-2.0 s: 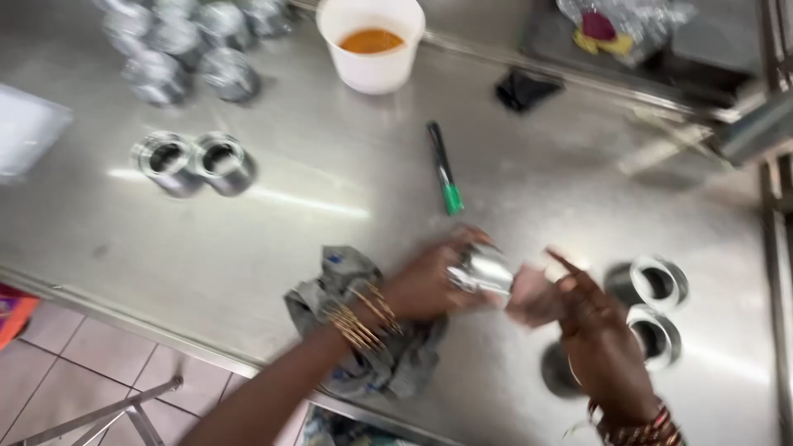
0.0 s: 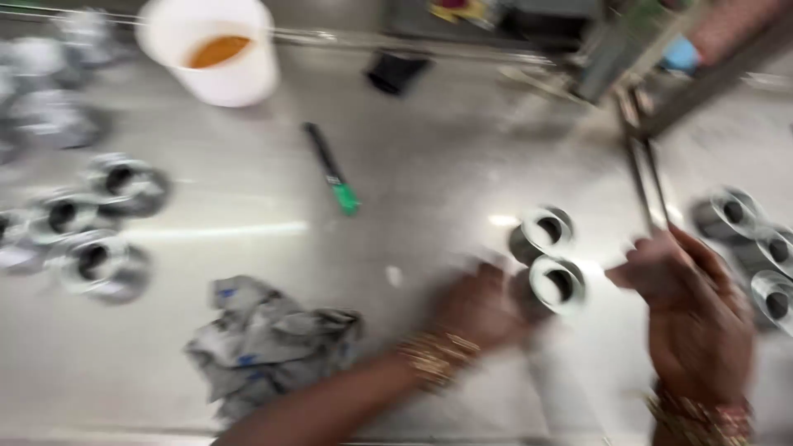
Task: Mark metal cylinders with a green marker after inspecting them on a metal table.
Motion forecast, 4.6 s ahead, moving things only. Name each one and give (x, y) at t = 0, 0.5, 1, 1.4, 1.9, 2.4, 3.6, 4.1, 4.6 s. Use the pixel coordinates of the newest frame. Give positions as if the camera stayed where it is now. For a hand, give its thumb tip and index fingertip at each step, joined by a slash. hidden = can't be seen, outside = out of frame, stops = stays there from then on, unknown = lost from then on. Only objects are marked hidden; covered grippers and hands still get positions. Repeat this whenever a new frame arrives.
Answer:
small pink cloth: (647, 270) (570, 279) (494, 288) (435, 296) (443, 280) (641, 281) (484, 277) (490, 304) (496, 329)
hollow metal cylinder: (551, 286) (571, 271) (503, 277) (445, 282) (375, 257) (164, 222) (164, 222) hidden hidden
hollow metal cylinder: (543, 234) (543, 234) (543, 234) (543, 234) (543, 234) (543, 234) (334, 205) hidden hidden
left hand: (532, 324)/(503, 266) (588, 305)/(560, 216) (518, 316)/(490, 238) (441, 308)/(448, 268) (390, 258)/(378, 233) (519, 233)/(521, 166) (354, 221)/(326, 177) unknown

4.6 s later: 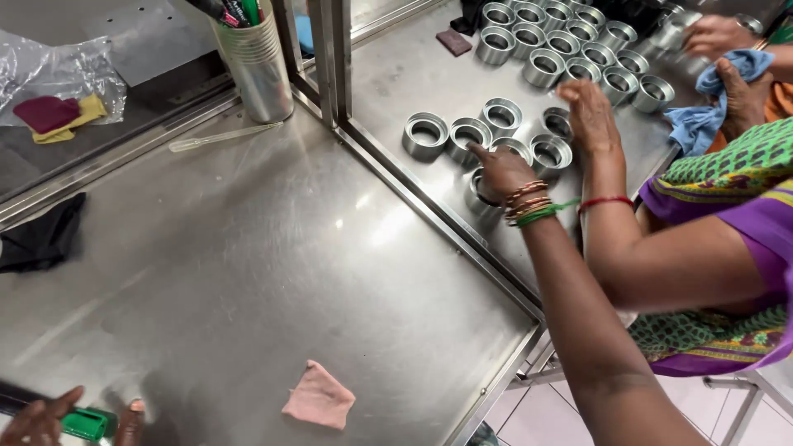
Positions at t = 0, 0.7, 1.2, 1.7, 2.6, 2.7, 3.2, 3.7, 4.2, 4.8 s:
black marker with green cap: (50, 411) (50, 411) (50, 411) (50, 411) (50, 411) (50, 411) (50, 411) (50, 411) (50, 411) (43, 375)
hollow metal cylinder: hidden (398, 239) (231, 236) stops
hollow metal cylinder: hidden (343, 260) (218, 307) stops
hollow metal cylinder: hidden (382, 293) (264, 367) stops
hollow metal cylinder: hidden hidden hidden hidden (456, 129) (457, 131) (324, 208) (298, 219) stops
hollow metal cylinder: hidden hidden hidden hidden (425, 142) (423, 141) (303, 255) (283, 275) stops
hollow metal cylinder: hidden hidden hidden hidden hidden hidden (367, 223) (334, 258) stops
hollow metal cylinder: hidden hidden hidden hidden (449, 173) (449, 178) (351, 274) (325, 316) stops
hollow metal cylinder: hidden hidden hidden hidden hidden hidden (514, 168) (522, 145) (389, 277) (379, 304)
left hand: (149, 408)/(104, 397) (143, 392)/(109, 377) unknown
right hand: (496, 176)/(473, 144) (388, 280)/(361, 261) (516, 133)/(511, 114) (510, 155)/(487, 125) (462, 160)/(432, 146) (458, 171)/(429, 152) (352, 257)/(316, 248) (513, 155)/(536, 116) (396, 293)/(381, 248) (83, 392)/(107, 350)

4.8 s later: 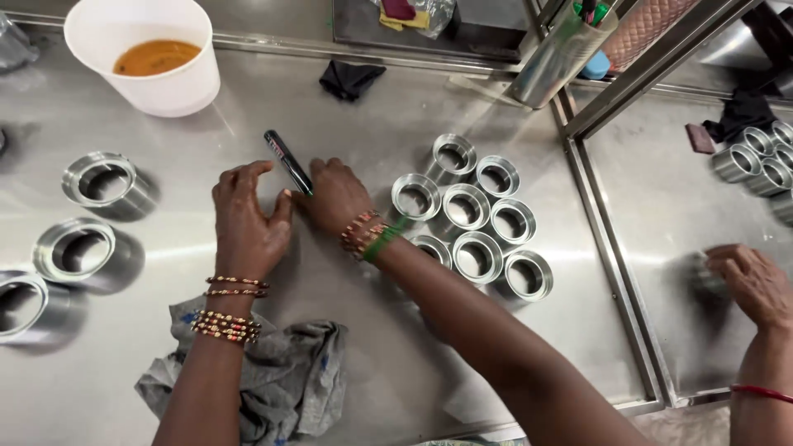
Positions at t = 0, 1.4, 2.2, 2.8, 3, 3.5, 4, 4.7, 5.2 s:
black marker with green cap: (292, 166) (477, 159) (497, 134) (570, 160) (572, 168) (535, 199) (583, 219) (569, 250) (465, 316)
left hand: (287, 196)/(270, 166) (328, 202)/(342, 232) (324, 204)/(332, 227) (314, 196)/(321, 223) (310, 195)/(315, 221) (317, 197)/(317, 219) (316, 194)/(314, 215) (323, 196)/(315, 217) (323, 198)/(308, 225)
right hand: (294, 196)/(317, 180) (471, 150)/(467, 175) (485, 127)/(478, 152) (565, 149)/(559, 164) (573, 155)/(559, 176) (531, 188)/(522, 207) (571, 206)/(561, 224) (562, 241)/(550, 259) (464, 316)/(460, 288)

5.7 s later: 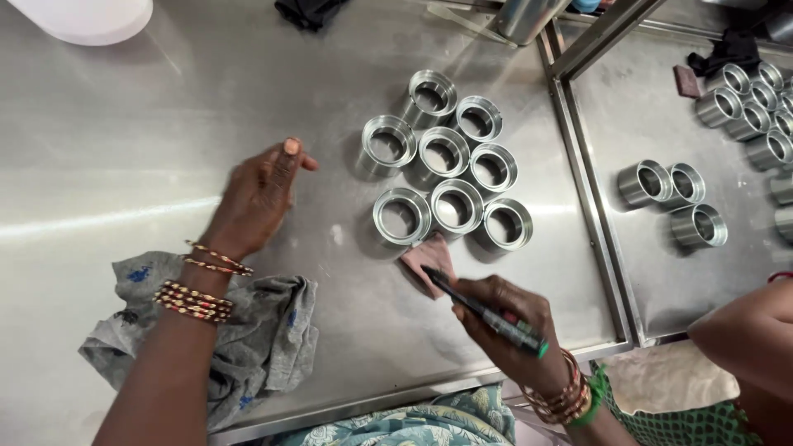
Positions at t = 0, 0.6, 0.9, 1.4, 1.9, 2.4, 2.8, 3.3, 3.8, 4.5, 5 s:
small pink cloth: (428, 264) (428, 264) (428, 264) (428, 264) (428, 264) (430, 292) outside outside (270, 40) (474, 190) (377, 239)
black marker with green cap: (483, 311) (381, 177) (296, 147) (351, 325) stops
grey rag with blue stains: (211, 337) (211, 337) (211, 337) (211, 337) (211, 337) (211, 337) (214, 326) (264, 285) (222, 320) stops
hollow metal cylinder: (401, 217) (401, 217) (401, 217) (401, 217) (401, 217) (401, 217) (401, 217) (401, 217) (401, 217) (413, 204) (393, 217)
left hand: (299, 147)/(313, 174) (333, 173)/(364, 197) (289, 157)/(292, 173) (292, 193)/(263, 205) (292, 198)/(270, 186) (287, 206)/(268, 190) (317, 315)/(307, 291) outside (266, 201)/(253, 171) (417, 235)/(404, 164) (377, 211)/(350, 186)
right hand: (454, 311)/(450, 284) (360, 182)/(357, 201) (341, 166)/(356, 185) (392, 109)/(396, 111) (437, 272)/(452, 247) (440, 286)/(443, 273) outside outside unknown

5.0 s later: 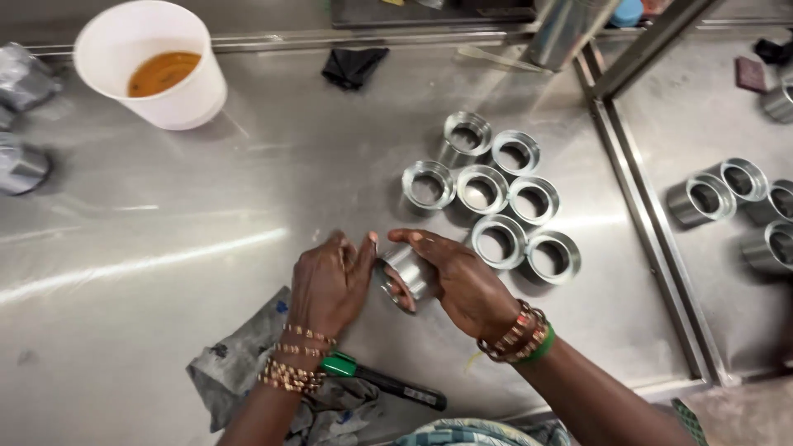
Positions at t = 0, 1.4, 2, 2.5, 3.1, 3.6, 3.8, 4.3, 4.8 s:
small pink cloth: (399, 295) hidden (387, 232) (361, 283) (383, 187) (359, 247) (346, 278) (462, 169) (357, 235)
hollow metal cylinder: (465, 136) (465, 136) (465, 136) (465, 136) (419, 182) (345, 257) (351, 273) (143, 301) (143, 301)
hollow metal cylinder: (426, 187) (374, 270) (93, 261) stops
hollow metal cylinder: (406, 276) (24, 290) stops
hollow metal cylinder: (514, 154) (514, 154) (514, 154) (514, 154) (514, 154) (514, 154) (514, 154) (514, 161) (340, 262)
hollow metal cylinder: (480, 191) (480, 191) (364, 257) (367, 269) (142, 209) stops
left hand: (399, 265)/(373, 242) (371, 267)/(351, 229) (376, 278)/(345, 208) (359, 262)/(331, 246) (335, 243)/(296, 170) (348, 290)/(344, 243) (341, 258)/(311, 244) (307, 271)/(268, 220) (340, 297)/(335, 233)
right hand: (417, 234)/(387, 241) (386, 234)/(361, 240) (399, 215)/(378, 207) (372, 232)/(346, 244) (386, 173)/(381, 170) (360, 220)/(335, 224) (357, 231)/(331, 242) (468, 153)/(459, 145) (374, 234)/(345, 223)

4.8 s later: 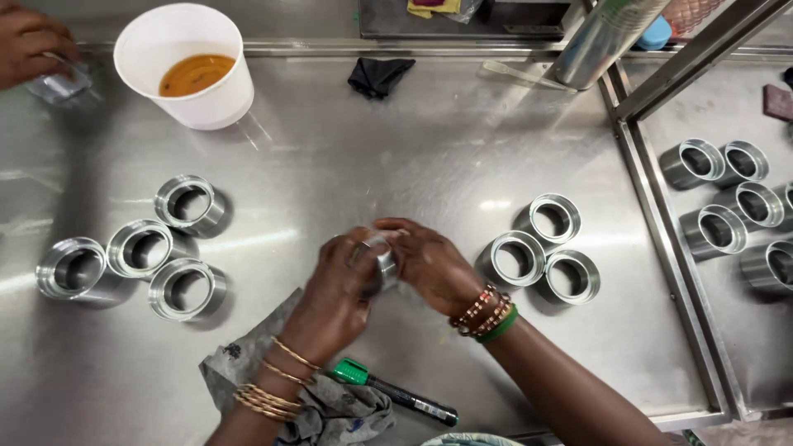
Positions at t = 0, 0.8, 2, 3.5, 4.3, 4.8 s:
small pink cloth: (394, 238) (409, 219) (541, 250) hidden (562, 270) (505, 235)
hollow metal cylinder: (378, 264) (289, 250) (188, 232) stops
hollow metal cylinder: (550, 221) (550, 221) (550, 221) (427, 249) (326, 177) (298, 158)
hollow metal cylinder: (513, 259) (513, 259) (510, 251) (246, 237) stops
hollow metal cylinder: (569, 278) (569, 278) (569, 278) (569, 278) (588, 265) (464, 249)
left hand: (372, 298)/(373, 234) (297, 282)/(283, 223) (491, 293)/(490, 232) (406, 293)/(423, 236) (321, 211)/(287, 153) (453, 293)/(444, 230)
right hand: (412, 239)/(384, 225) (495, 240)/(483, 217) (554, 241)/(544, 220) (434, 257)/(423, 222) (566, 255)/(543, 234) (518, 231)/(503, 208)

